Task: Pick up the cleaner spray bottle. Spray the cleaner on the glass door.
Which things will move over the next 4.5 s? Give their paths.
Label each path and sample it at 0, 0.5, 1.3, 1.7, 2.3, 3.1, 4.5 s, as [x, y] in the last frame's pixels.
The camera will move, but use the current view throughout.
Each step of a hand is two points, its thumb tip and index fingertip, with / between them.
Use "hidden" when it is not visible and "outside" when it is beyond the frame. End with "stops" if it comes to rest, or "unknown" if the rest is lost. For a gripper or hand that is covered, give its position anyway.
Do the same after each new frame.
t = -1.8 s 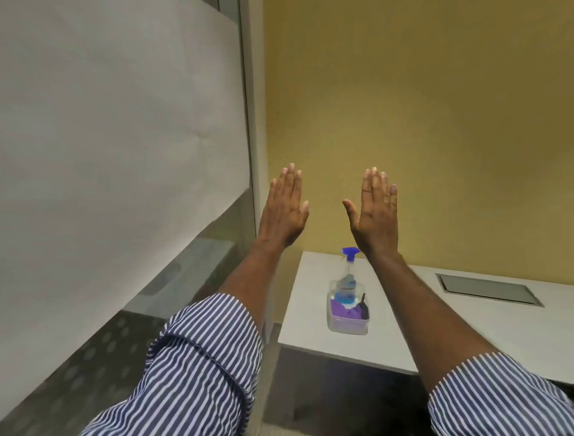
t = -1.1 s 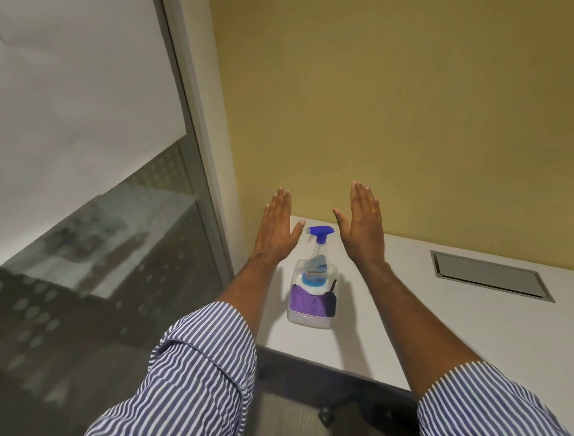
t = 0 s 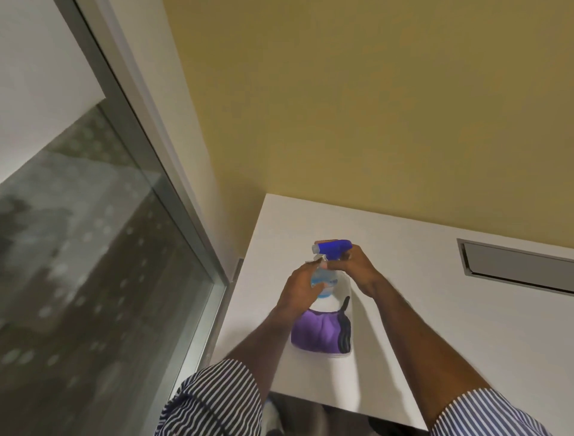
clear spray bottle with blue nozzle: [326, 275] [324, 269] [340, 242] [332, 298] hidden hidden hidden
left hand: [323, 283]/[317, 262] [324, 272]/[317, 258] [308, 222]/[326, 237] [259, 246]/[293, 258] unknown
right hand: [322, 265]/[321, 247] [314, 249]/[316, 238] [327, 162]/[318, 161] [292, 158]/[324, 192] unknown

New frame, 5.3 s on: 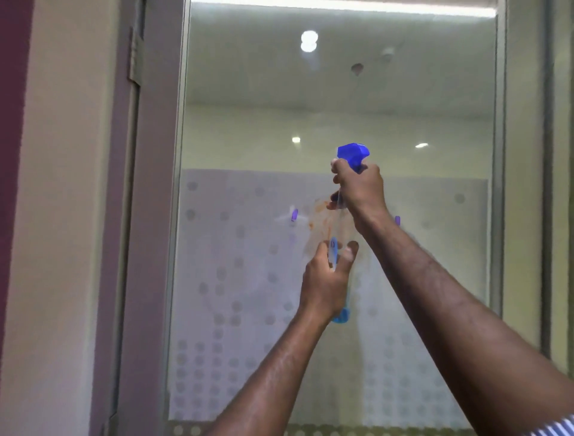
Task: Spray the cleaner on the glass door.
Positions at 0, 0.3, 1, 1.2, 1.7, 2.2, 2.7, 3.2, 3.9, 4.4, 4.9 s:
clear spray bottle with blue nozzle: [342, 234] [327, 226] [396, 234] [393, 243] [354, 272] [413, 318] outside outside hidden hidden hidden
left hand: [352, 242]/[348, 253] [337, 234]/[336, 240] [404, 239]/[393, 263] [403, 252]/[394, 271] [363, 286]/[355, 279] [423, 338]/[415, 326] outside outside unknown
right hand: [337, 163]/[338, 177] [321, 159]/[320, 174] [398, 166]/[394, 177] [389, 175]/[385, 186] [347, 205]/[346, 220] [403, 244]/[402, 260] outside outside unknown

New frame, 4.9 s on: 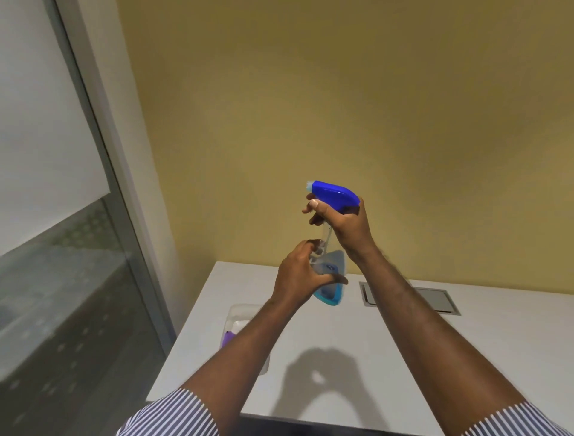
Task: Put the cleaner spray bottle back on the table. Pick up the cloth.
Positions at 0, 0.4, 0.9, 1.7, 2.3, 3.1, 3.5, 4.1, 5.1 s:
clear spray bottle with blue nozzle: [331, 249] [322, 250] [310, 278] [308, 296] [309, 300] [304, 296] stops
left hand: [348, 274]/[321, 247] [332, 271]/[315, 252] [322, 292]/[310, 274] [316, 309]/[307, 293] [315, 315]/[305, 299] [295, 307]/[295, 291] [252, 322]/[248, 302] [248, 347]/[237, 328] [246, 343]/[223, 311]
right hand: [313, 201]/[313, 197] [309, 218]/[310, 212] [297, 261]/[302, 256] [299, 276]/[302, 275] [302, 281]/[302, 278] [341, 268]/[333, 269] [278, 317]/[274, 317] [240, 338]/[246, 337] [235, 330]/[237, 325]

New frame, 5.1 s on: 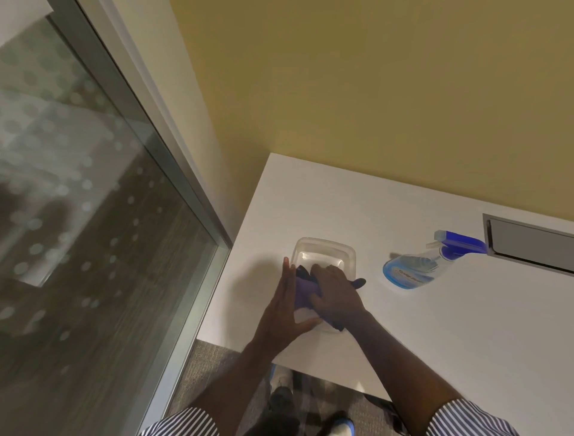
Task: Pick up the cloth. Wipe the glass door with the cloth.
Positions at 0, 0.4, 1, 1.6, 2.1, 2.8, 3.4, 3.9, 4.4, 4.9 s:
purple cloth with black trim: [310, 293] [312, 291] [308, 279] [295, 385] hidden hidden hidden hidden hidden hidden
right hand: [308, 287]/[310, 277] [324, 289]/[319, 271] [313, 273]/[313, 270] [291, 356]/[289, 328] unknown

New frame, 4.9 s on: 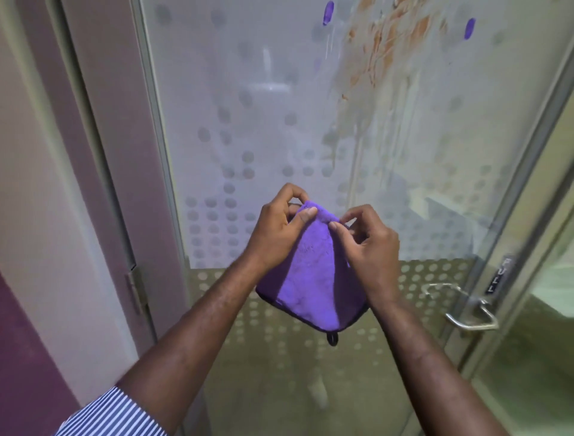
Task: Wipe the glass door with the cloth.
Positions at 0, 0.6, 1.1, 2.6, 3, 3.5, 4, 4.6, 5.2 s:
purple cloth with black trim: [314, 274] [372, 284] [345, 222] [313, 178] [445, 143] [346, 137] [466, 109] [379, 26] outside
left hand: [312, 208]/[305, 207] [349, 299]/[345, 294] [283, 203]/[271, 169] [277, 157]/[240, 117] [293, 110]/[254, 61] [261, 86]/[244, 36] [272, 64]/[244, 14] [294, 28]/outside [300, 31]/outside
right hand: [334, 221]/[343, 226] [404, 272]/[367, 269] [298, 230]/[337, 198] [261, 183]/[260, 152] [405, 134]/[447, 89] [295, 139]/[305, 92] [440, 84]/[497, 39] [329, 22]/outside [291, 6]/outside

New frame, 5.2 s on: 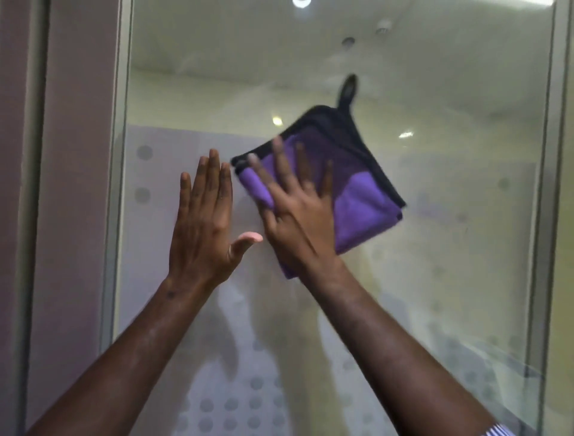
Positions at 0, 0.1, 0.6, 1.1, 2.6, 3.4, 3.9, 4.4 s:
purple cloth with black trim: [321, 189] [316, 182] [378, 148] [455, 155] [491, 244] [315, 268] [267, 173] [472, 223]
left hand: [265, 225]/[229, 165] [265, 223]/[229, 166] [264, 225]/[225, 167] [264, 223]/[223, 167] [253, 257]/[216, 200] [232, 259]/[205, 204] [232, 257]/[208, 207] [236, 259]/[206, 207]
right hand: [262, 195]/[259, 155] [261, 182]/[254, 144] [316, 136]/[323, 99] [415, 118]/[434, 99] [461, 204]/[496, 190] [267, 288]/[247, 252] [207, 181]/[197, 144] [436, 190]/[461, 168]

